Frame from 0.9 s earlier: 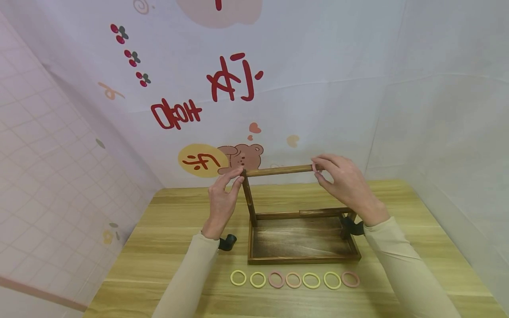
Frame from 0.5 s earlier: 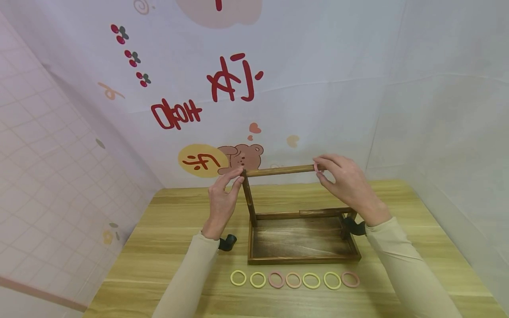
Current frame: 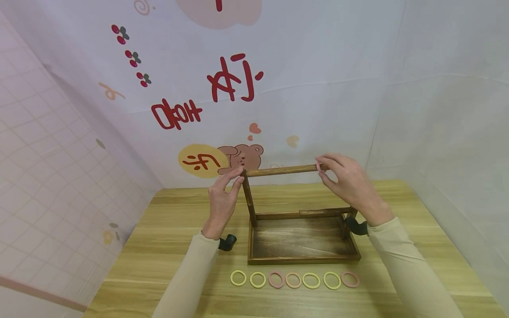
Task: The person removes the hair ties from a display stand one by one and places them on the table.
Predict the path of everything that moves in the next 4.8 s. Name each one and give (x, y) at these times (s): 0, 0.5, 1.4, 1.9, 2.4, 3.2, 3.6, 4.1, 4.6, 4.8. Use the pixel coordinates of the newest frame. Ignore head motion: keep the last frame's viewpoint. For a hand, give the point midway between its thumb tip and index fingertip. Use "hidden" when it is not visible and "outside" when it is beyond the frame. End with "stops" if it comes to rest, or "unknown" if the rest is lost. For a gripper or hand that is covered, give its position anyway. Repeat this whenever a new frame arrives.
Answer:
light pink hair tie: (318, 168) (321, 167) (327, 166) (332, 167) (338, 171) (355, 188) (361, 201) (368, 219) (369, 235) (368, 241)
right hand: (320, 167) (323, 167) (329, 166) (334, 168) (340, 171) (355, 188) (362, 200) (368, 220) (366, 235) (367, 241)

